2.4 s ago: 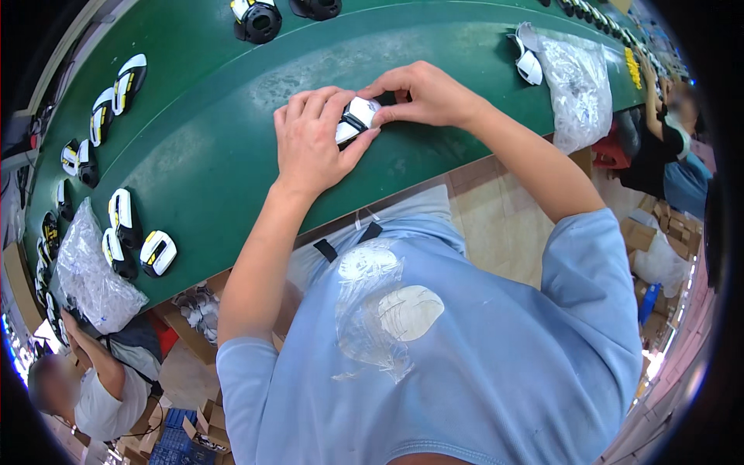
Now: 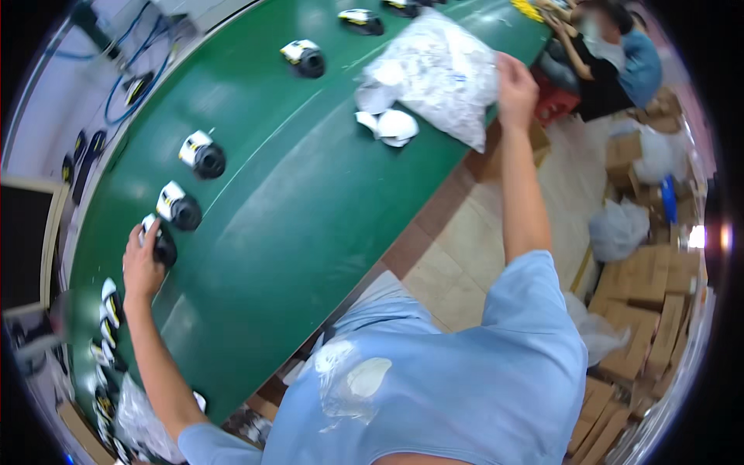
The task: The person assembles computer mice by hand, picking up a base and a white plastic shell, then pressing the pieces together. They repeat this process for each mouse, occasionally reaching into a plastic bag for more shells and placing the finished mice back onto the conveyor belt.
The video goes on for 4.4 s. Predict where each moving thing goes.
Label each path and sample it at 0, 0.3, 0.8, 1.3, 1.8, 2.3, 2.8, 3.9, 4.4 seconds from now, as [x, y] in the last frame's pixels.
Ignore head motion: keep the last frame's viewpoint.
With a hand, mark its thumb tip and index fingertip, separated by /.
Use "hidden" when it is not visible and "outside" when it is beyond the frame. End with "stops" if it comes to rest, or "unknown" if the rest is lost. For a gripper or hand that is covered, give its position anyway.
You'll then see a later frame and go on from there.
white and black mouse: [159, 241] [148, 240] [248, 281] [264, 269] [265, 266] [265, 265] [271, 262] [271, 267] [271, 260]
white plastic shell: hidden hidden hidden hidden hidden hidden hidden [390, 101] [283, 241]
left hand: [153, 258]/[155, 219] [152, 254]/[137, 228] [260, 283]/[231, 259] [282, 271]/[250, 251] [284, 273]/[271, 250] [285, 271]/[255, 244] [289, 269]/[273, 246] [280, 275]/[261, 255] [286, 271]/[262, 244]
right hand: [512, 70]/[510, 65] [432, 79]/[434, 71] [457, 59]/[454, 50] [278, 235]/[270, 232] [280, 263]/[262, 244] [279, 259]/[250, 228] [287, 255]/[273, 238] [383, 100]/[382, 90] [298, 250]/[286, 228]

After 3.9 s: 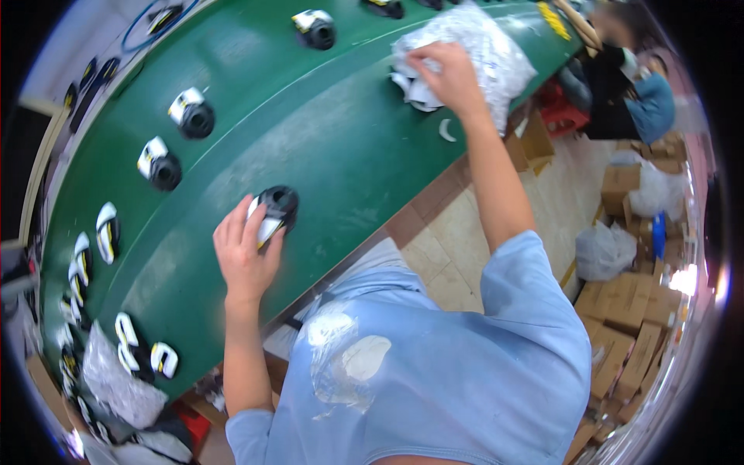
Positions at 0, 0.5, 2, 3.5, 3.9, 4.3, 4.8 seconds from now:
white and black mouse: [271, 216] [273, 207] [287, 204] [148, 213] [94, 235] stops
white plastic shell: [416, 66] [279, 195] [289, 197] [143, 203] [100, 217] stops
left hand: [277, 228]/[261, 202] [284, 224]/[264, 189] [300, 216]/[274, 182] [171, 195]/[134, 191] unknown
right hand: [411, 63]/[411, 54] [304, 199]/[294, 174] [311, 202]/[293, 186] [385, 154]/[391, 185] [340, 168]/[352, 181] [317, 194]/[338, 197] [312, 200]/[331, 201]

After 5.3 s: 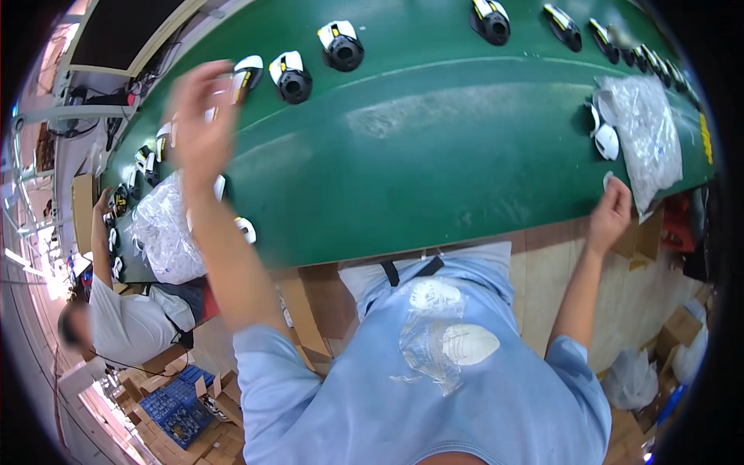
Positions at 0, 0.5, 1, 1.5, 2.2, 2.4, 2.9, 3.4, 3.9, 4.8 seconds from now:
white and black mouse: [291, 77] [266, 84] [373, 154] [401, 167] [386, 166] [377, 172] [387, 170] [391, 171] [401, 168] [411, 165]
white plastic shell: hidden hidden hidden hidden hidden hidden hidden [591, 112] [416, 155] [436, 160]
translucent curved plastic strip: [607, 179] [609, 180] [551, 164] [408, 160] hidden hidden hidden hidden hidden hidden
left hand: [231, 94]/[220, 59] [242, 94]/[258, 60] [362, 174]/[351, 140] [403, 183]/[395, 144] [393, 187]/[399, 156] [386, 186]/[388, 156] [388, 186]/[389, 158] [391, 185]/[393, 157] [404, 186]/[396, 147] [405, 185]/[398, 145]
right hand: [611, 181]/[608, 177] [598, 187]/[605, 182] [545, 172]/[543, 165] [422, 151]/[415, 144] [409, 173]/[404, 151] [404, 174]/[398, 152] [431, 150]/[431, 133] [598, 109]/[599, 100] [429, 162]/[421, 138] [432, 178]/[419, 145]

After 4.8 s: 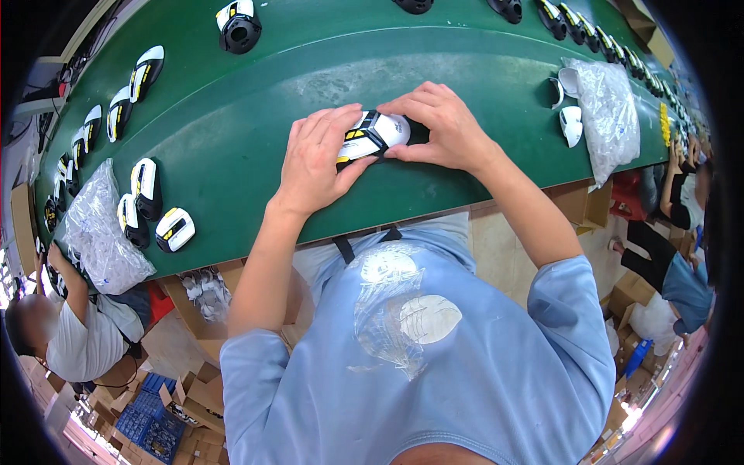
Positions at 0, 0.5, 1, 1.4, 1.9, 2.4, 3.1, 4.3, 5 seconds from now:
white and black mouse: [369, 135] [366, 134] [369, 141] [376, 146] [374, 139] [358, 147] [292, 4] stops
white and black mouse: [238, 27] [238, 27] [238, 27] [238, 27] [238, 27] [238, 27] [216, 29] [345, 121] [367, 122]
white plastic shell: [393, 129] [392, 126] [384, 134] [390, 138] [388, 131] [360, 73] outside stops
left hand: [365, 156]/[361, 112] [368, 155]/[362, 110] [378, 160]/[371, 110] [380, 145]/[369, 107] [376, 158]/[363, 117] [367, 151]/[356, 113] [230, 43]/[209, 53] [347, 142]/[338, 90] [374, 145]/[362, 120]
right hand: [395, 148]/[383, 112] [399, 149]/[387, 111] [393, 144]/[383, 117] [398, 83]/[402, 85] [456, 89]/[416, 107] [339, 120]/[343, 132] [536, 146]/[519, 173] [616, 98]/[621, 101] [376, 137]/[384, 129]

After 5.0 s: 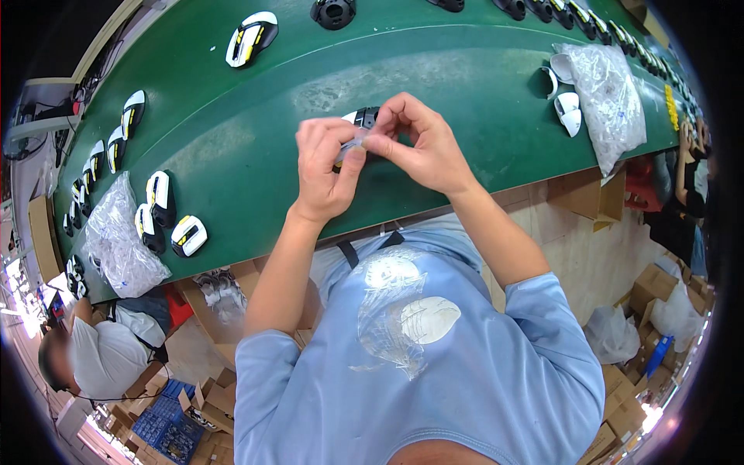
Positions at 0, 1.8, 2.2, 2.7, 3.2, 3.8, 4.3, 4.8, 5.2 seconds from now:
white and black mouse: [359, 126] [362, 138] [366, 137] [366, 141] [367, 144] [366, 145] [372, 148] [366, 148] [360, 57]
white plastic shell: [548, 81] [548, 81] [522, 64] [386, 132] [394, 139] [390, 139] [389, 142] [382, 90] [375, 47]
left hand: [368, 147]/[354, 125] [361, 151]/[356, 118] [367, 154]/[360, 119] [375, 156]/[355, 109] [377, 163]/[365, 112] [379, 163]/[368, 114] [398, 169]/[384, 120] [395, 159]/[383, 121] [392, 78]/[361, 44]
right hand: [367, 139]/[376, 131] [452, 98]/[463, 74] [519, 72]/[516, 52] [395, 149]/[377, 112] [398, 162]/[382, 122] [400, 164]/[385, 121] [407, 153]/[396, 127] [404, 117]/[403, 130] [549, 167]/[484, 197]

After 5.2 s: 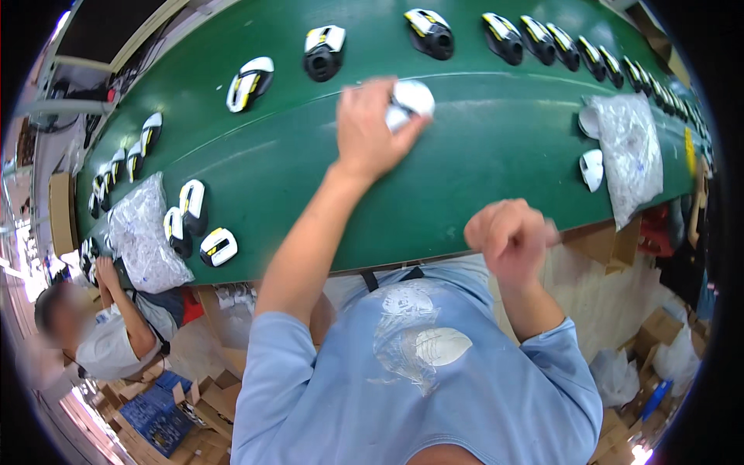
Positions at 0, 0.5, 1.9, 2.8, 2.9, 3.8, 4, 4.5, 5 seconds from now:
white and black mouse: [398, 107] [384, 47] stops
white and black mouse: [324, 52] [307, 55] [414, 161] [412, 173] [416, 176] [425, 178] [428, 175] [421, 176] [422, 180]
white plastic shell: [413, 99] [400, 34] stops
white plastic shell: [592, 170] [592, 170] [592, 170] [592, 170] [592, 170] [592, 170] [592, 170] [592, 170] [546, 128]
translucent curved plastic strip: hidden hidden hidden hidden [560, 133] [434, 175] [439, 176] hidden hidden
left hand: [424, 122]/[397, 86] [323, 74]/[296, 62] [408, 209]/[394, 184] [409, 192]/[395, 148] [417, 193]/[401, 146] [428, 197]/[432, 156] [429, 194]/[437, 158] [418, 189]/[424, 157] [420, 195]/[421, 154]
right hand: [557, 232]/[496, 252] [615, 433]/outside [619, 127]/[622, 128] [645, 136]/[636, 129] [581, 142]/[573, 134] [448, 181]/[449, 174] [449, 190]/[447, 178] [519, 138]/[524, 120] [562, 126]/[572, 106]

